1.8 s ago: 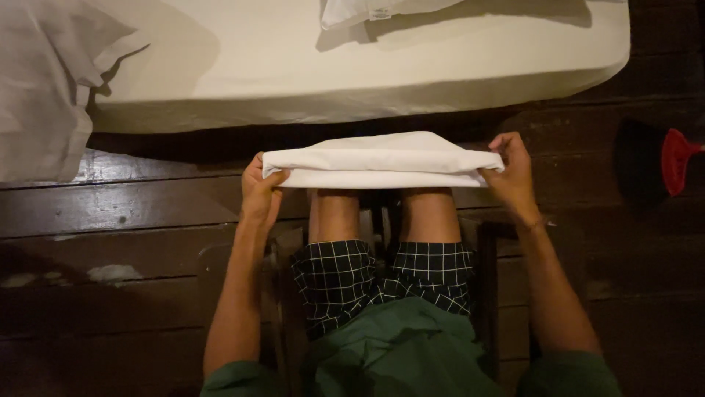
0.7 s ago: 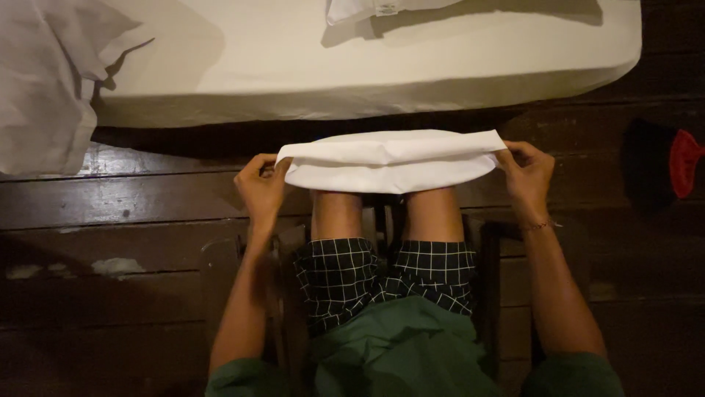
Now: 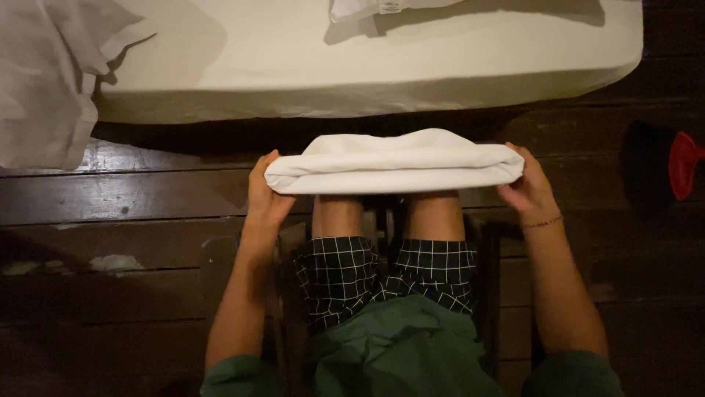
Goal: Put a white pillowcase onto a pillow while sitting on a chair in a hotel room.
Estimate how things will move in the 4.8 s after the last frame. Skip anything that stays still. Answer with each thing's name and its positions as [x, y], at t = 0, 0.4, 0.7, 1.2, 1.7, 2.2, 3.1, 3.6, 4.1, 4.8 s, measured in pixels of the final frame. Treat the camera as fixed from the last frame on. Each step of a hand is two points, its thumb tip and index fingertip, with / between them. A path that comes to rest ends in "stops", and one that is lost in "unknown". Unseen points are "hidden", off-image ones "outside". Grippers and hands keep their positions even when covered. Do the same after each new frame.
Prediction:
left hand: [271, 152]/[283, 158] [262, 147]/[275, 153] [287, 166]/[285, 144] [288, 169]/[283, 168] [281, 169]/[276, 164] [293, 154]/[297, 157] [277, 156]/[286, 143] [288, 163]/[279, 156] [270, 171]/[260, 143] [289, 162]/[288, 153]
right hand: [509, 140]/[505, 153] [522, 137]/[511, 145] [487, 161]/[497, 155] [506, 157]/[518, 146] [502, 161]/[511, 156] [502, 146]/[501, 144] [516, 150]/[504, 133] [495, 153]/[507, 137] [501, 159]/[510, 143] [503, 142]/[503, 142]

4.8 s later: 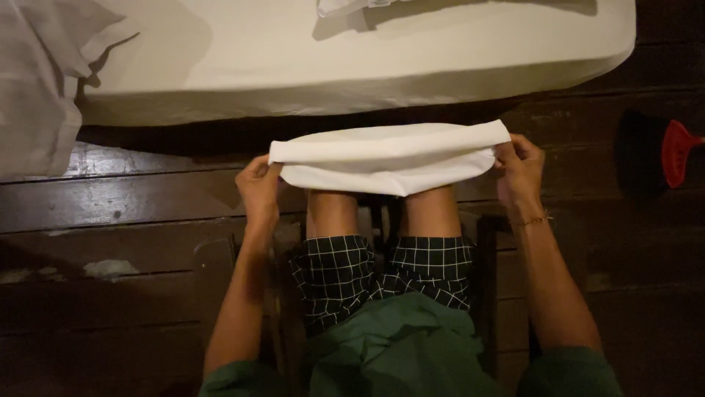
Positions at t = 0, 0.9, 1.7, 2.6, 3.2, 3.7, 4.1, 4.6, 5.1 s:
left hand: [282, 164]/[281, 155] [258, 147]/[274, 151] [289, 168]/[281, 150] [279, 164]/[277, 156] [266, 153]/[283, 154] [260, 145]/[279, 144] [291, 164]/[279, 146] [270, 169]/[250, 137] [281, 164]/[276, 153]
right hand: [499, 141]/[498, 140] [524, 135]/[516, 144] [485, 156]/[504, 144] [497, 144]/[505, 138] [509, 141]/[507, 129] [525, 134]/[524, 131] [491, 159]/[515, 128] [503, 141]/[523, 127] [502, 147]/[506, 142]

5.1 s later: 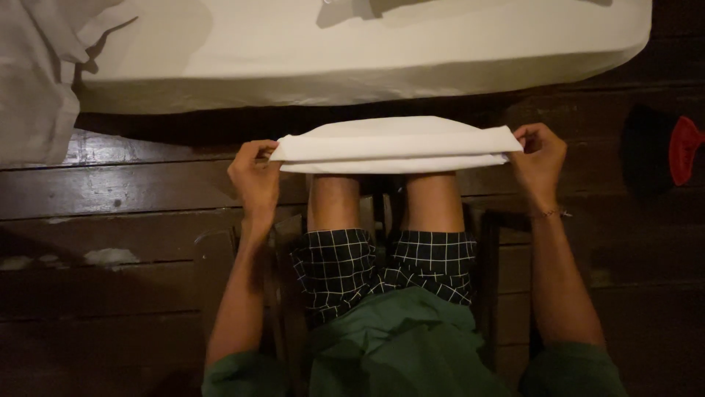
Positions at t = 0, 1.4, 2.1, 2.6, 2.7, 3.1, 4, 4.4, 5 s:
left hand: [282, 157]/[278, 146] [265, 143]/[281, 140] [281, 151]/[266, 134] [279, 156]/[273, 135] [281, 155]/[278, 143] [295, 159]/[300, 153] [269, 142]/[297, 148] [296, 154]/[294, 136] [278, 167]/[258, 128]
right hand: [507, 143]/[512, 138] [531, 131]/[516, 132] [500, 149]/[506, 131] [516, 146]/[522, 133] [514, 142]/[518, 132] [515, 132]/[516, 125] [536, 127]/[517, 133] [499, 151]/[509, 129] [506, 148]/[512, 128]

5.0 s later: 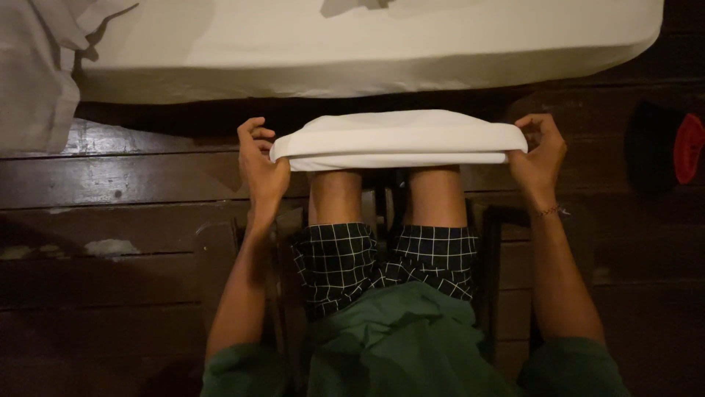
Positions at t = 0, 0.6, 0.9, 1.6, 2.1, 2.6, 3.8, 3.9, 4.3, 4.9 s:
white pillowcase: [398, 140] [400, 142] [403, 144] [403, 148] [401, 150] [390, 162] [400, 141] [399, 139] [396, 140] [402, 156]
left hand: [280, 159]/[260, 120] [292, 146]/[288, 138] [298, 138]/[305, 135] [260, 136]/[289, 140] [254, 127]/[282, 145] [299, 178]/[287, 204] [290, 154]/[289, 134] [281, 156]/[284, 135] [281, 148]/[284, 141] [277, 141]/[293, 140]
right hand: [511, 145]/[519, 124] [502, 135]/[509, 127] [512, 130]/[510, 131] [539, 126]/[517, 135] [538, 126]/[532, 149] [489, 167]/[486, 187] [521, 145]/[530, 126] [520, 141]/[528, 129] [503, 138]/[509, 134] [526, 127]/[514, 135]

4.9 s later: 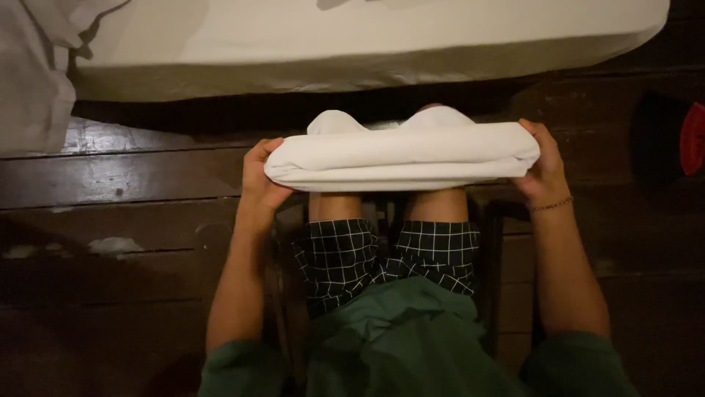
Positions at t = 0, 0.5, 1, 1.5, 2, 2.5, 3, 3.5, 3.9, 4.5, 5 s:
white pillowcase: [401, 153] [403, 157] [398, 153] [380, 155] [363, 149] [361, 116] [348, 127] [360, 115] [334, 140] [334, 140] [331, 130]
left hand: [275, 141]/[290, 140] [284, 154]/[292, 148] [253, 137]/[261, 154] [280, 175]/[281, 201] [274, 172]/[264, 176] [238, 148]/[236, 145] [272, 141]/[260, 124] [342, 104]/[333, 85] [315, 60]/[275, 73] [320, 88]/[257, 78] [345, 150]/[339, 132]
right hand: [526, 121]/[514, 130] [527, 150]/[518, 137] [528, 128]/[521, 134] [480, 145]/[479, 163] [451, 145]/[463, 134] [453, 64]/[475, 44] [455, 35]/[474, 14] outside [399, 82]/[404, 108] [399, 41]/outside outside

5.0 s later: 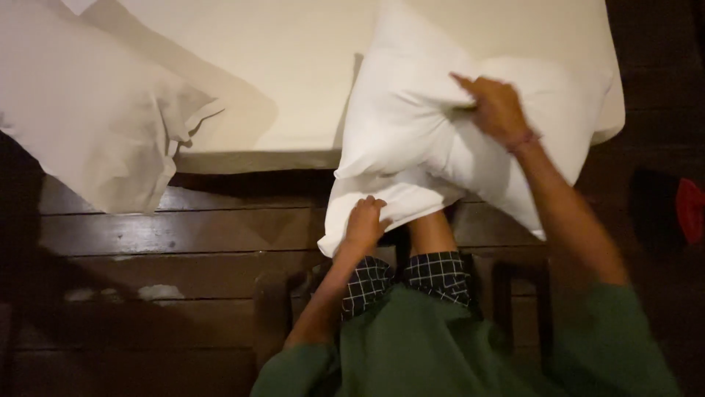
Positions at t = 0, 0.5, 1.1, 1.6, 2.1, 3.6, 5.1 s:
white pillowcase: [380, 206] [360, 215] [383, 186] [377, 187] [377, 183] [353, 190] [357, 182]
bare white pillow: [468, 121] [544, 258] [493, 322] [486, 278] [484, 270] [484, 259] [477, 266]
left hand: [388, 221]/[383, 206] [372, 171]/[370, 181] [372, 166]/[373, 165] [382, 179]/[382, 178] [353, 233]/[351, 221] [375, 150]/[367, 149] [373, 208]/[374, 186]
right hand: [452, 113]/[453, 74] [566, 239]/[510, 198] [463, 263]/[450, 238] [396, 198]/[402, 184] [416, 182]/[414, 180] [406, 188]/[394, 174] [398, 178]/[403, 137]

